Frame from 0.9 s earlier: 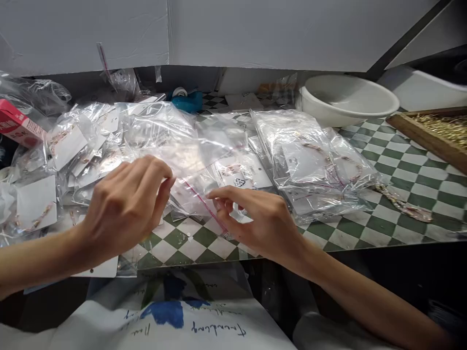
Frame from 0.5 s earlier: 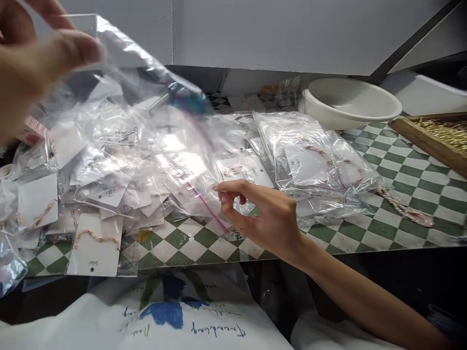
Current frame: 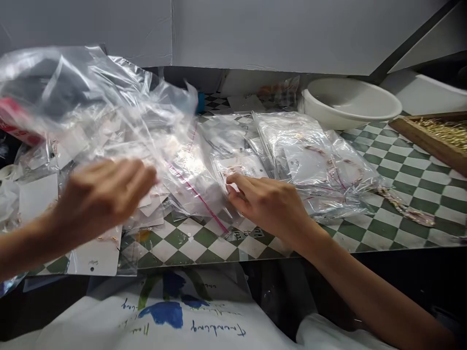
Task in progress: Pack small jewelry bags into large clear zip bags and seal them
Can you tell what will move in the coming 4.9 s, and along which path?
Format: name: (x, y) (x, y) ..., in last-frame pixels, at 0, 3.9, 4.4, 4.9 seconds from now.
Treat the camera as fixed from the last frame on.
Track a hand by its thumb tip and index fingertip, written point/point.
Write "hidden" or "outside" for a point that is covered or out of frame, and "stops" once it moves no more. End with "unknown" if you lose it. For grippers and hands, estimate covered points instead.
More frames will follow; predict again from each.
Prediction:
large clear plastic bag: (98, 97) (164, 160) stops
left hand: (151, 190)/(151, 198) (119, 218)/(123, 212) (111, 219)/(119, 213) (109, 220)/(115, 214)

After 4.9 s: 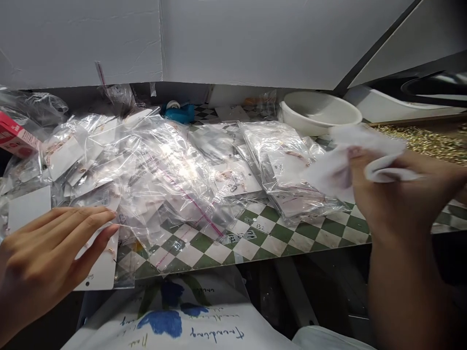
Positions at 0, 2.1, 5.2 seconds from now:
large clear plastic bag: (157, 170) (157, 170) (203, 161)
white tissue: (358, 158) (334, 182) (334, 182)
left hand: (106, 230)/(112, 224) (168, 223)/(174, 213) (270, 233)/(292, 195)
right hand: (333, 153)/(348, 170) (329, 158)/(298, 153) unknown

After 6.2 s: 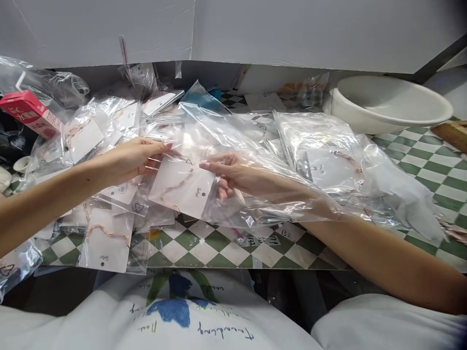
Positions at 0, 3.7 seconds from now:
large clear plastic bag: (244, 170) (239, 133)
small bagged bracelet on white card: (182, 187) (146, 172)
left hand: (183, 141)/(182, 157) (134, 139)/(140, 144)
right hand: (199, 166)/(209, 178) (249, 160)/(254, 140)

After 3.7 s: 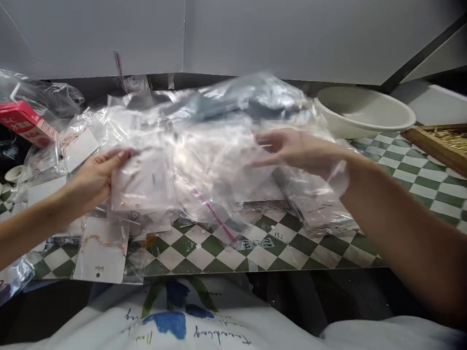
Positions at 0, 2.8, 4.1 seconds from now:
large clear plastic bag: (230, 141) (211, 178) (243, 196)
small bagged bracelet on white card: (142, 180) hidden (164, 226)
left hand: (130, 148)/(136, 152) (220, 190)/(211, 185) (158, 181)/(159, 186)

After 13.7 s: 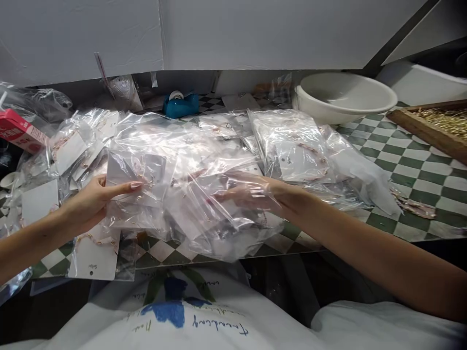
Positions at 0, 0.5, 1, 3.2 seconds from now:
large clear plastic bag: (197, 190) (243, 197) (254, 190) (181, 156)
small bagged bracelet on white card: (137, 212) (159, 225) (179, 227) (154, 195)
small bagged bracelet on white card: (136, 177) (146, 184) (161, 182) (137, 164)
small bagged bracelet on white card: hidden hidden (187, 171) (151, 158)
left hand: (146, 183)/(133, 176) (167, 188)/(155, 189) (186, 195)/(168, 183) (143, 148)/(139, 154)

